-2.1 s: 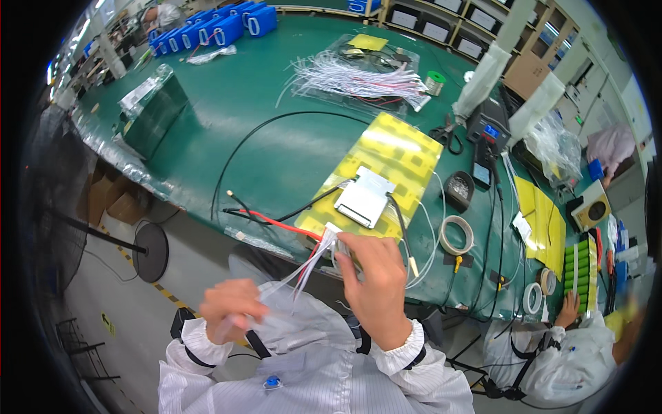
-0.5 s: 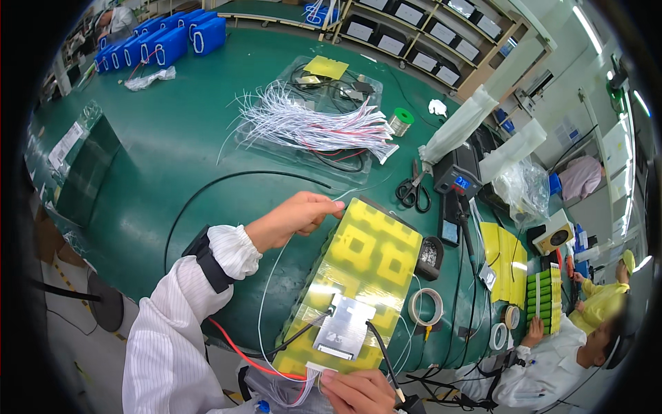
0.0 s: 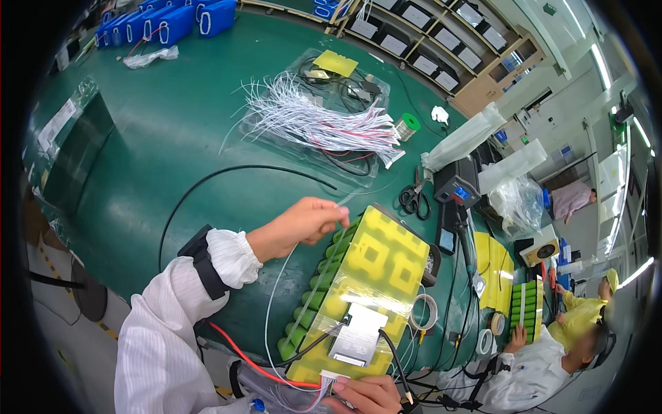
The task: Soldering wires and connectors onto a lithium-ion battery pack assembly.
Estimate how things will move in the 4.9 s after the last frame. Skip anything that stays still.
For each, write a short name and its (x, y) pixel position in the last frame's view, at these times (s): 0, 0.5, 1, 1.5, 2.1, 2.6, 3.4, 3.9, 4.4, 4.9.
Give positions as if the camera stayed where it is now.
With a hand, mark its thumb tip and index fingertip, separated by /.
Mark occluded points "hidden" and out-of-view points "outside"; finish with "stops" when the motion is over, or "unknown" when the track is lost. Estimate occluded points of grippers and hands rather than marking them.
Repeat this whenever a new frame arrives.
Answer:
white wire harness with connector: (329, 379) (324, 374) (337, 386) (335, 386) (332, 386) (331, 387) (333, 383) (343, 381) (335, 380) (326, 375)
left hand: (343, 209)/(345, 225) (352, 208)/(364, 216) (318, 196)/(328, 203) (323, 224)/(327, 237) (333, 221)/(339, 229) (335, 244)/(332, 259) (328, 257)/(319, 260) (308, 200)/(304, 227) (307, 238)/(303, 243) (295, 221)/(290, 228)
right hand: (334, 398)/(339, 387) (332, 395)/(335, 386) (344, 411)/(340, 400) (339, 412)/(331, 398) (345, 409)/(338, 397) (347, 412)/(339, 397) (342, 412)/(333, 390) outside/(334, 396) (348, 412)/(336, 392) (341, 410)/(332, 391)

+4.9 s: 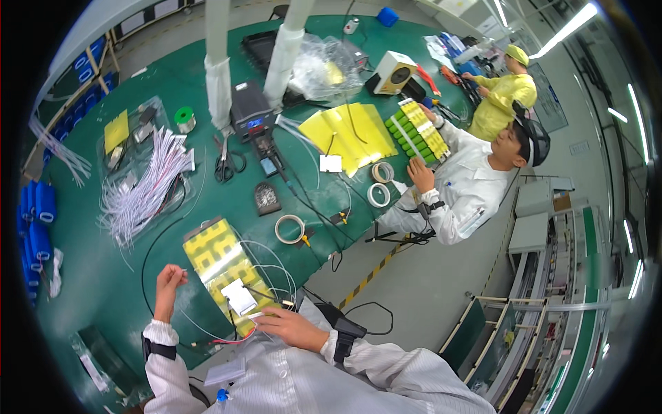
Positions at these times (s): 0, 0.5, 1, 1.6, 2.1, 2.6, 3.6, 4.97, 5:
white wire harness with connector: (254, 320) (258, 318) (256, 321) (251, 320) (245, 321) (268, 326) (263, 333) stops
left hand: (179, 270)/(181, 274) (180, 270)/(181, 277) (179, 269)/(179, 277) (179, 269)/(180, 276) (181, 268)/(181, 275) (184, 269)/(188, 266) (125, 335)/(130, 334) (108, 359)/(107, 350) (108, 358)/(107, 349)
right hand: (279, 331)/(261, 326) (294, 309)/(286, 309) (295, 278)/(291, 280) (289, 271)/(284, 272) (299, 264)/(293, 262) (324, 260)/(318, 256) (277, 323)/(280, 319) (282, 313)/(275, 308) (282, 314)/(275, 310)

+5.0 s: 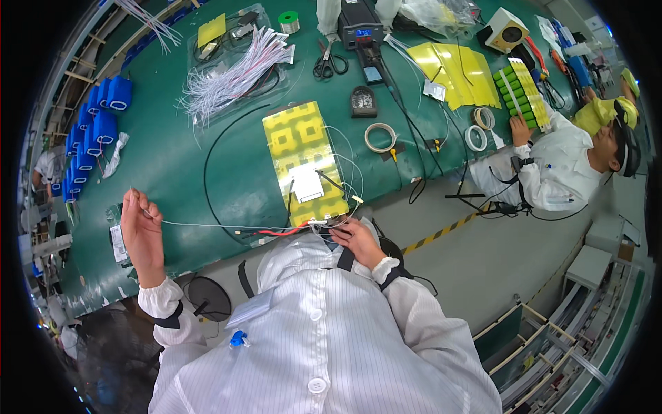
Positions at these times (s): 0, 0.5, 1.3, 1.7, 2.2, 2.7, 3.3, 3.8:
white wire harness with connector: (318, 225) (313, 228) (256, 201) (252, 198) (255, 206) (318, 221) (261, 207) (262, 201)
black soldering iron: (380, 66) (380, 66) (380, 66) (386, 64) (398, 63) (380, 141) (285, 140) (266, 141)
left hand: (132, 201)/(136, 192) (184, 176)/(186, 177) (262, 150)/(266, 153) (262, 153)/(267, 156) (259, 146)/(263, 149) (253, 138)/(257, 136) (259, 143)/(260, 145) (264, 144)/(263, 145)
right hand: (345, 223)/(339, 217) (374, 198)/(380, 189) (396, 64)/(395, 65) (389, 65)/(390, 62) (418, 60)/(416, 62) (377, 129)/(379, 116) (291, 125)/(301, 121) (282, 139)/(293, 123)

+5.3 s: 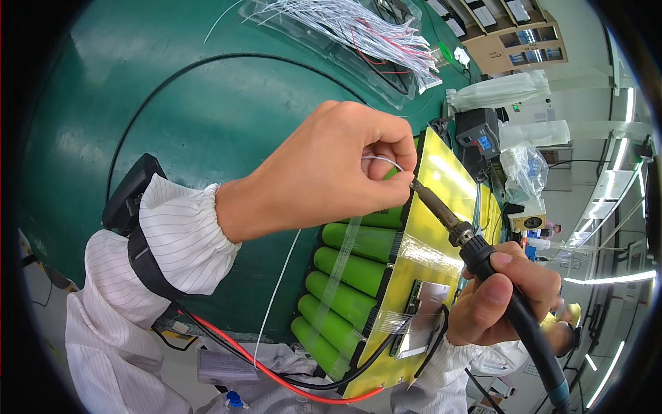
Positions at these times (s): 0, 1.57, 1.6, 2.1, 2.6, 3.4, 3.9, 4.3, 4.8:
black soldering iron: (488, 267) (487, 268) (487, 268) (491, 267) (492, 266) (494, 267) (495, 269) (527, 271) (546, 269)
right hand: (497, 291)/(507, 259) (478, 282)/(510, 258) (477, 282)/(508, 259) (487, 279)/(516, 256) (481, 278)/(511, 255) (488, 278)/(518, 256) (492, 279)/(520, 256) (545, 288)/(554, 265) (573, 292)/(569, 268)

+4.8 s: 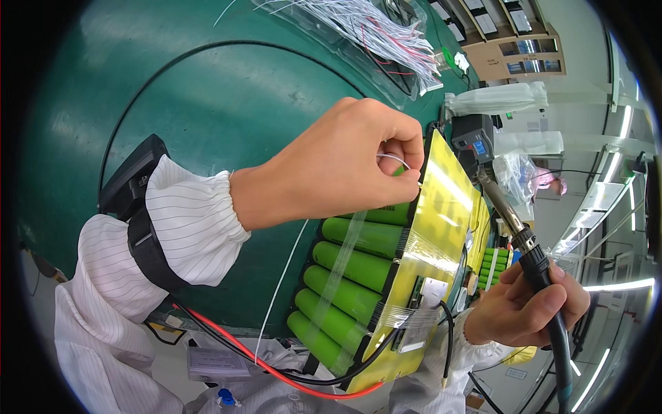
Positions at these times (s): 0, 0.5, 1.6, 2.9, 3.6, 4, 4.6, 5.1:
white wire harness with connector: (278, 285) (277, 283) (253, 239) (302, 343) (287, 354) (278, 358) stops
black soldering iron: (537, 269) (546, 270) (477, 186) (477, 193) stops
left hand: (404, 179)/(398, 173) (402, 179)/(395, 174) (343, 157)/(328, 153) (281, 366)/(281, 349) (291, 364)/(290, 352) (281, 373)/(280, 360) (280, 373)/(280, 359) (281, 367)/(281, 355)
right hand: (563, 290)/(558, 269) (568, 285)/(559, 271) (478, 177)/(474, 174) (451, 298)/(452, 267) (297, 367)/(292, 357) (285, 377)/(281, 369) (291, 369)/(287, 364) (293, 373)/(295, 369)

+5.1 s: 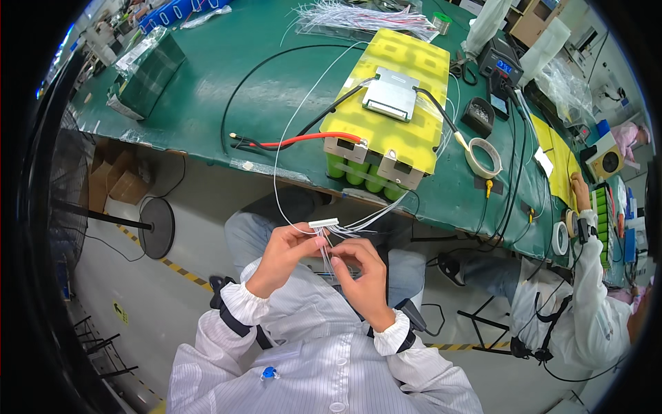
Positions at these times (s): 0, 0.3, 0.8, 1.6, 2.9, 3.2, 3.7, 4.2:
white wire harness with connector: (324, 226) (338, 227) (339, 222) (334, 224) (354, 229) (365, 209) (371, 208) (365, 207)
left hand: (322, 239)/(327, 233) (326, 244)/(330, 239) (328, 240)/(335, 235) (325, 244)/(331, 229) (231, 66)/(252, 54) (285, 57)/(298, 63) (352, 76)/(350, 90) (356, 77)/(348, 85)
right hand: (336, 259)/(337, 248) (316, 245)/(320, 230) (338, 245)/(339, 240) (335, 257)/(345, 242) (354, 266)/(359, 263) (373, 256)/(375, 250) (383, 260)/(385, 252) (383, 252)/(384, 247)

